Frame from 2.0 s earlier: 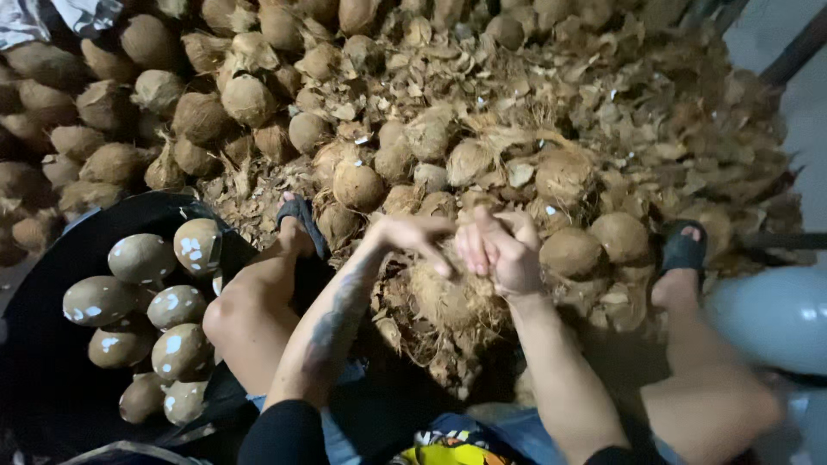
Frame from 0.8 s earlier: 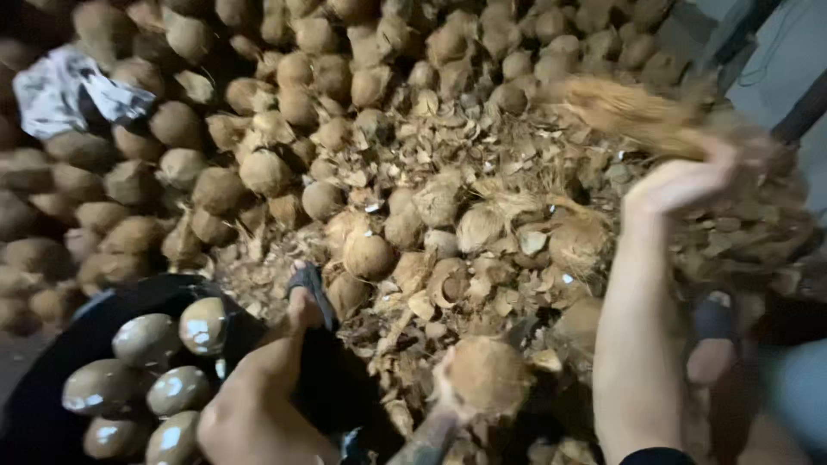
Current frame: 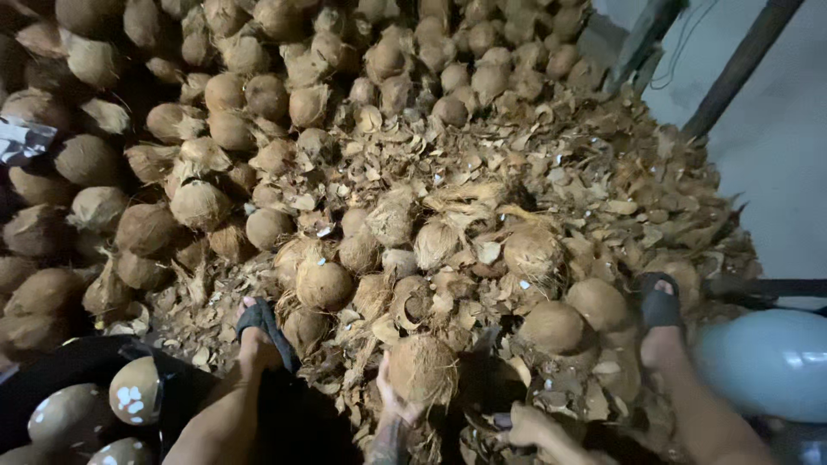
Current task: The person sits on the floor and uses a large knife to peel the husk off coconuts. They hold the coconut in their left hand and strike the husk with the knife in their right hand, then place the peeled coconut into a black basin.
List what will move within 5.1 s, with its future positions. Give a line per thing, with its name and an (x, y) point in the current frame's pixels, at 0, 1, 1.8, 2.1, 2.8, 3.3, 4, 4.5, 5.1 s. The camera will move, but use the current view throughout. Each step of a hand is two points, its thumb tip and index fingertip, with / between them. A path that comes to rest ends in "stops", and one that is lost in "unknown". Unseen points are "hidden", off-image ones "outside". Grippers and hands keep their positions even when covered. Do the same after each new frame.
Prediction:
coconut: (421, 368) (387, 378) (399, 389) (399, 386) (405, 382) (409, 387) (406, 385) (400, 380) (396, 381)
large knife with dark handle: (488, 421) (591, 454) (447, 452) outside outside (485, 432) outside (524, 412) (446, 412)
left hand: (385, 354)/(416, 345) (361, 371)/(377, 357) (373, 371)/(398, 359) (372, 370)/(400, 359) (380, 366)/(409, 361) (385, 372)/(407, 363) (377, 362)/(404, 359) (365, 368)/(390, 360) (366, 371)/(389, 363)
right hand: (488, 437)/(506, 418) outside outside outside outside outside outside outside outside

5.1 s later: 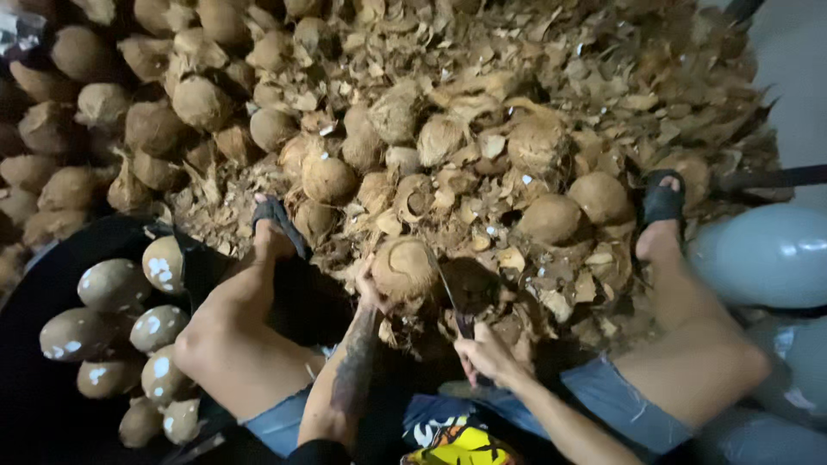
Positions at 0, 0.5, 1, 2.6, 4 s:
large knife with dark handle: (448, 291) (586, 339) (491, 274) (445, 310) (508, 317)
left hand: (377, 259)/(398, 254) (372, 252)/(395, 247) (367, 248)/(383, 246) (382, 257)/(401, 257) (368, 257)/(386, 253)
right hand: (460, 359)/(468, 367) (492, 395)/(486, 412) (473, 335)/(484, 362) (460, 357)/(469, 366) (470, 373)/(480, 385)

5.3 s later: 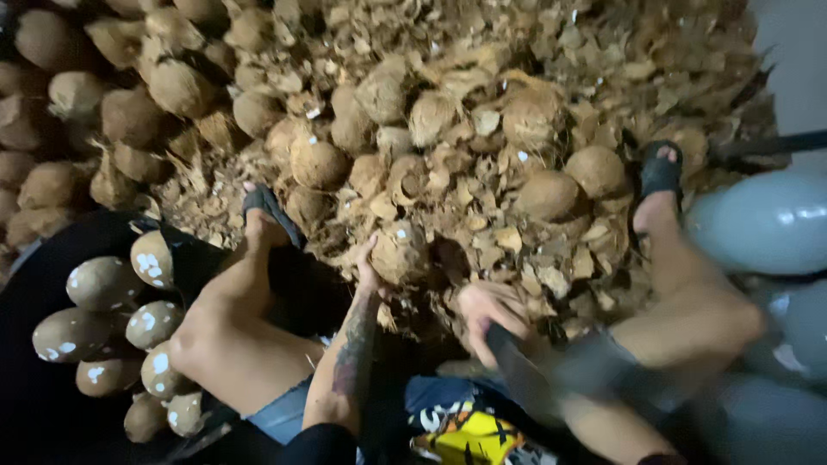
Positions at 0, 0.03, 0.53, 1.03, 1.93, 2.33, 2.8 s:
large knife with dark handle: (549, 381) (505, 336) (581, 383) (560, 295) (479, 295) (456, 272) (556, 383)
right hand: (454, 326)/(464, 314) (443, 320)/(452, 295) (467, 338)/(472, 347) (472, 337)/(477, 346) (468, 334)/(470, 351) (455, 330)/(464, 344) (486, 337)/(497, 347)

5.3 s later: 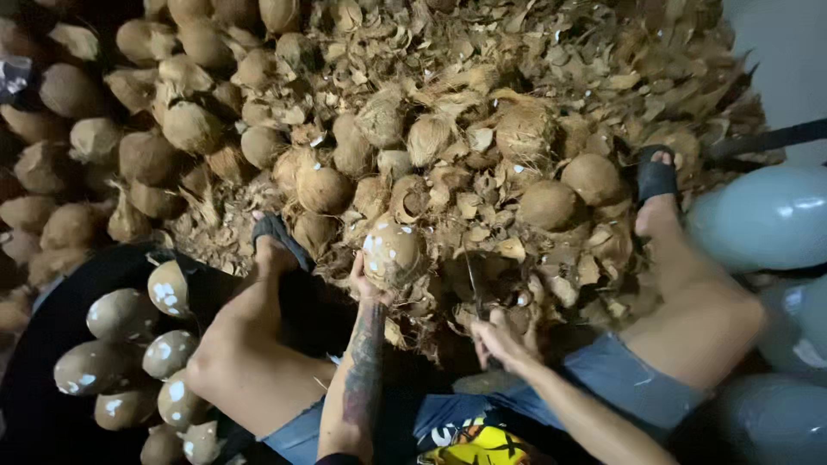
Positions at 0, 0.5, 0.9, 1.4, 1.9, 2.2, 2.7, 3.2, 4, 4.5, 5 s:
coconut: (393, 254) (392, 252) (400, 261) (393, 261) (389, 260) (390, 257) (387, 249) (402, 266) (402, 270) (394, 265) (427, 288)
large knife with dark handle: (474, 291) (467, 298) (448, 288) (506, 358) (545, 313) (434, 287) (539, 250) (443, 284) (560, 383) (510, 260) (475, 263)
left hand: (361, 251)/(380, 242) (362, 247)/(380, 242) (366, 250)/(388, 247) (366, 252)/(378, 241) (360, 244)/(380, 240) (364, 248)/(377, 246) (344, 246)/(377, 237) (383, 249)/(396, 252) (382, 252)/(399, 250) (369, 250)/(391, 248) (407, 269)/(420, 268)
right hand: (472, 341)/(477, 353) (466, 344)/(472, 357) (486, 346)/(491, 356) (462, 341)/(469, 348) (459, 347)/(475, 365) (451, 342)/(457, 348) (486, 327)/(492, 340) (451, 340)/(458, 356) (486, 339)/(484, 351) (467, 322)/(471, 330) (461, 319)/(471, 344)

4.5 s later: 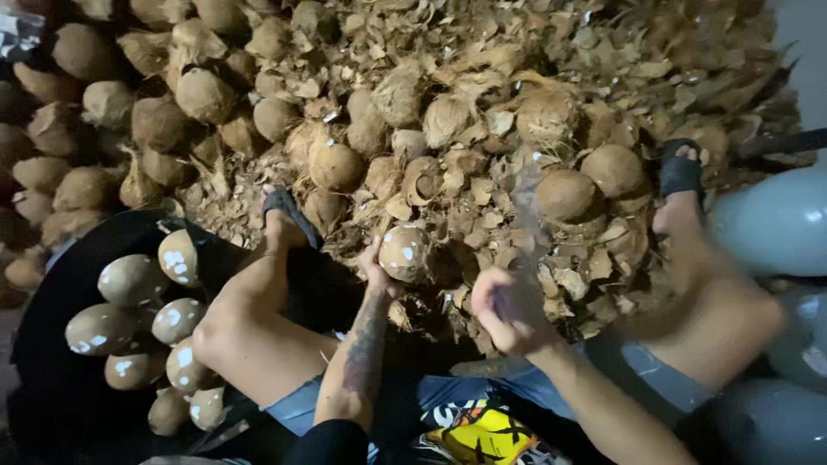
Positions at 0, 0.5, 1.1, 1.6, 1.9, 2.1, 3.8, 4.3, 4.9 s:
coconut: (404, 253) (438, 278) (503, 281) (438, 250) (412, 247) (414, 257) (408, 265) (409, 258) (408, 258)
large knife with dark handle: (523, 252) (487, 253) (666, 244) (601, 233) (582, 243) (617, 361) (557, 368) (586, 340) (552, 365)
left hand: (380, 238)/(403, 236) (418, 257)/(431, 257) (523, 292)/(492, 259) (414, 242)/(429, 238) (383, 233)/(406, 232) (394, 244)/(414, 242) (380, 241)/(405, 239) (379, 236)/(405, 234) (380, 236)/(401, 230)
right hand: (478, 312)/(482, 321) (472, 309)/(482, 335) (571, 305)/(583, 305) (535, 301)/(549, 305) (514, 310)/(524, 324) (503, 327)/(506, 331) (474, 333)/(476, 324) (489, 323)/(496, 335) (482, 337)/(490, 343)

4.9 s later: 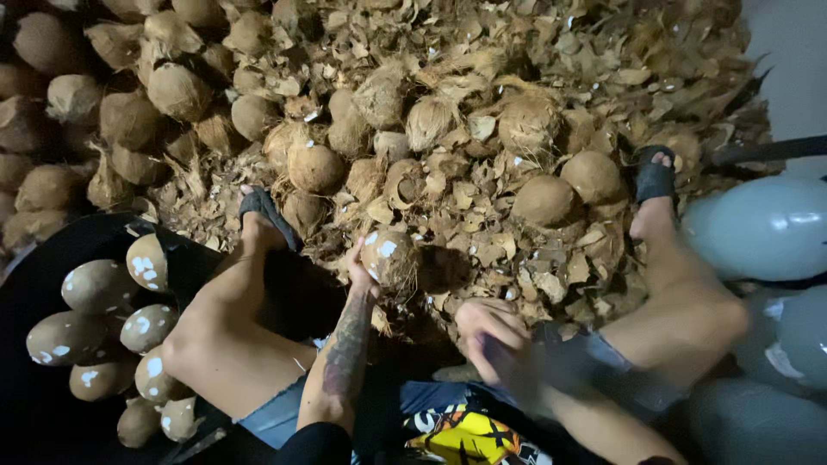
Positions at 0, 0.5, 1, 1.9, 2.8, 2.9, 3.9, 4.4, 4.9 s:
coconut: (389, 258) (389, 247) (388, 250) (389, 261) (397, 261) (392, 259) (401, 276) (396, 272) (387, 266)
large knife with dark handle: (530, 368) (545, 312) (490, 265) (449, 291) (530, 383) (437, 294) (580, 408) (525, 274) (433, 306)
left hand: (361, 236)/(383, 229) (361, 233)/(389, 227) (355, 236)/(382, 232) (360, 239)/(380, 233) (371, 244)/(395, 245) (370, 244)/(390, 246) (382, 259)/(397, 253) (374, 254)/(398, 252) (365, 246)/(387, 245)
right hand: (462, 341)/(469, 346) (464, 339)/(471, 346) (471, 292)/(488, 315) (453, 348)/(460, 355) (448, 336)/(456, 343) (446, 344)/(457, 362) (489, 360)/(498, 369) (491, 333)/(497, 330) (444, 349)/(462, 367)

